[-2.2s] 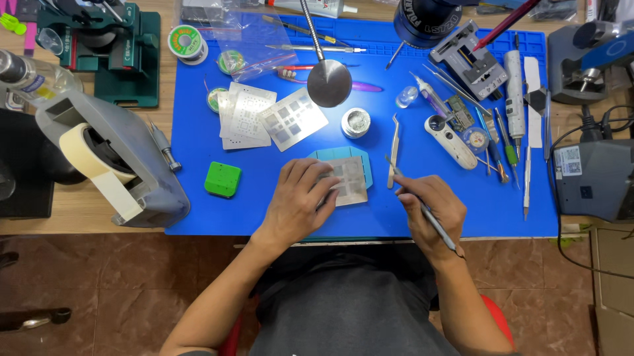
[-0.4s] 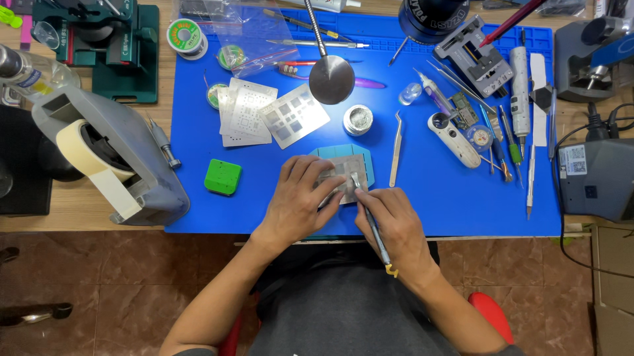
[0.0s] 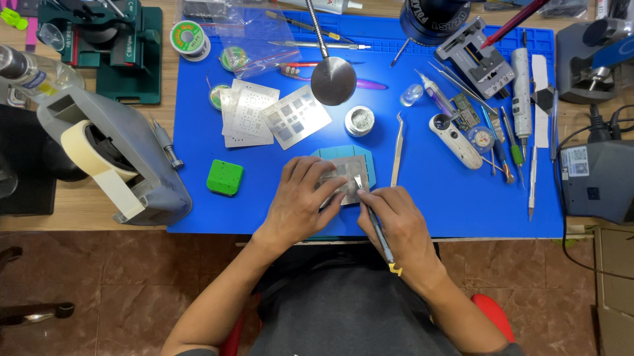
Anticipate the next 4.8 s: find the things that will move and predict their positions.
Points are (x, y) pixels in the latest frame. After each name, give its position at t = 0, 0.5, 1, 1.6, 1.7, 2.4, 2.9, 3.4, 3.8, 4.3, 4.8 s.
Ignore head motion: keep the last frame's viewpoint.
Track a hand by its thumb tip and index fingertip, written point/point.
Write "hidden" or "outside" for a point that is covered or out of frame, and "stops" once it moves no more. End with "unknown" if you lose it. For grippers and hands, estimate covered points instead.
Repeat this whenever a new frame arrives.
metal spatula tool: (376, 225) (375, 220) (382, 221) (380, 215) (382, 216) (378, 214) (416, 197) (399, 197) (405, 201) (406, 201) (412, 203)
left hand: (342, 191)/(343, 180) (342, 191)/(342, 181) (342, 191)/(342, 181) (343, 190)/(344, 181) (343, 191)/(344, 180) (342, 193)/(343, 180) (331, 168)/(324, 148) (340, 160)/(335, 157) (330, 159)/(342, 150) (332, 156)/(344, 147) (336, 152)/(352, 144)
right hand: (365, 199)/(359, 196) (361, 194)/(359, 193) (365, 198)/(363, 197) (365, 191)/(363, 189) (365, 192)/(364, 191) (359, 191)/(360, 190) (402, 184)/(394, 169) (381, 192)/(380, 183) (383, 191)/(383, 188) (382, 190)/(384, 188) (400, 193)/(395, 173)

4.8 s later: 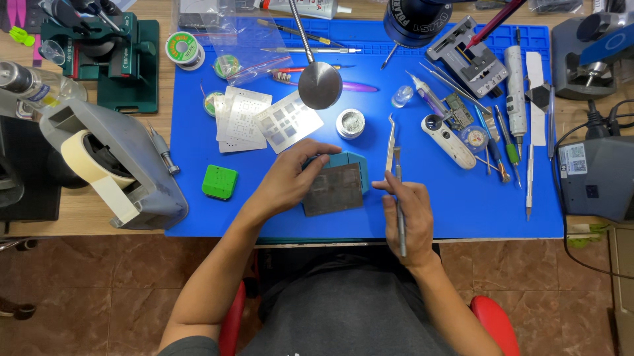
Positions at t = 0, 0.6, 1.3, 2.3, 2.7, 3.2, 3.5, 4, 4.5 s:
metal spatula tool: (400, 203) (399, 220) (390, 220) (387, 165) (385, 171) (384, 171) (384, 172) (424, 160) (416, 150)
left hand: (324, 153)/(340, 145) (332, 157)/(341, 145) (328, 161)/(336, 151) (352, 139)/(343, 109) (353, 139)/(343, 113) (354, 138)/(343, 112) (354, 142)/(344, 115) (355, 145)/(351, 110) (358, 142)/(357, 103)
right hand: (388, 193)/(383, 173) (383, 203)/(383, 190) (369, 201)/(368, 194) (370, 149)/(367, 141) (370, 152)/(363, 146) (373, 153)/(365, 149) (373, 153)/(364, 149) (397, 143)/(394, 132) (385, 138)/(387, 131)

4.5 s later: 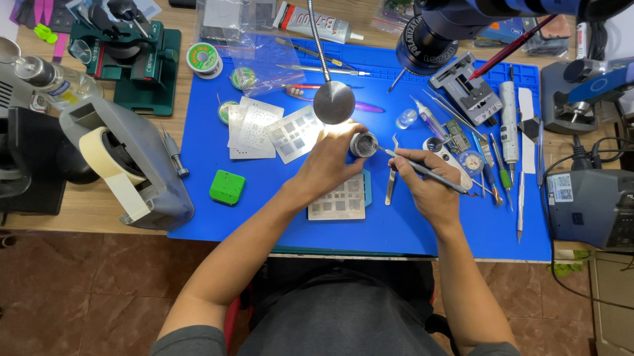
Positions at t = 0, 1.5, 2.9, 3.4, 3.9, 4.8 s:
metal spatula tool: (422, 169) (430, 166) (387, 234) (382, 223) (411, 213) (376, 97)
left hand: (366, 158)/(368, 122) (359, 175)/(368, 128) (337, 186)/(336, 162) stops
right hand: (394, 155)/(395, 149) (400, 163)/(397, 155) (369, 215)/(370, 210) (365, 201)/(366, 204) (401, 187)/(397, 179) (377, 100)/(377, 100)

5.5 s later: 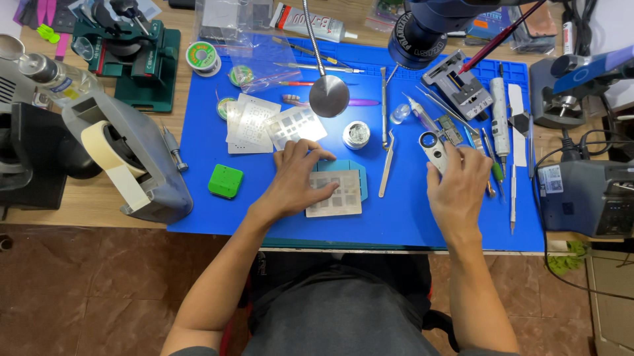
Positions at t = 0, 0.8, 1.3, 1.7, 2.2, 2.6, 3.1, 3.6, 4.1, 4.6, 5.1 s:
white handheld magnifier: (439, 156) (400, 184) (374, 197) (374, 195) (374, 194) (373, 194) (374, 193) (372, 192) stops
right hand: (433, 163)/(447, 147) (382, 194)/(404, 168) (365, 202)/(369, 183) (364, 200)/(368, 181) (363, 199)/(370, 180) (363, 199)/(369, 180) (363, 197)/(370, 179) (363, 197)/(369, 179) stops

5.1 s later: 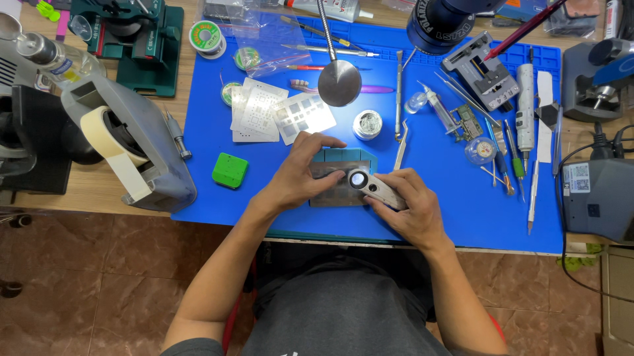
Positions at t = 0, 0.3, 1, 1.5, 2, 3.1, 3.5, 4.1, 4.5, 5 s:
white handheld magnifier: (378, 190) (378, 190) (378, 190) (381, 188) (382, 187) (384, 186) (420, 172) (459, 165) (460, 170) (460, 170)
right hand: (369, 196)/(375, 176) (369, 195)/(375, 175) (369, 195)/(375, 175) (370, 194)/(377, 174) (370, 192)/(380, 173) (372, 192)/(381, 173) (407, 174)/(424, 156) (456, 159)/(462, 155) (416, 136)/(419, 131) (399, 111)/(406, 119)

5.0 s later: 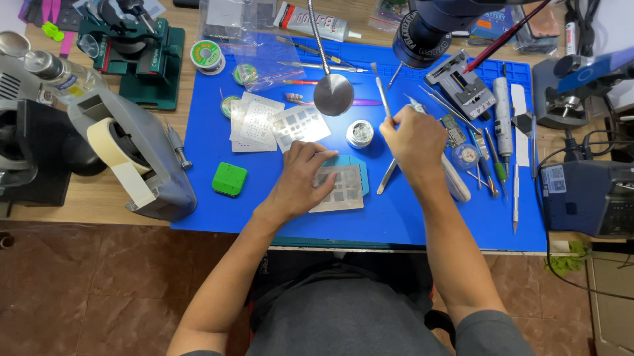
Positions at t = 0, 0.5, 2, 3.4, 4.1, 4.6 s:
metal spatula tool: (384, 102) (417, 150) (397, 169) (396, 169) (394, 167) (405, 166)
right hand: (390, 121)/(397, 128) (429, 174)/(425, 155) (391, 175)/(376, 169) (392, 174)/(368, 169) (390, 170)/(369, 169) (405, 169)/(382, 169)

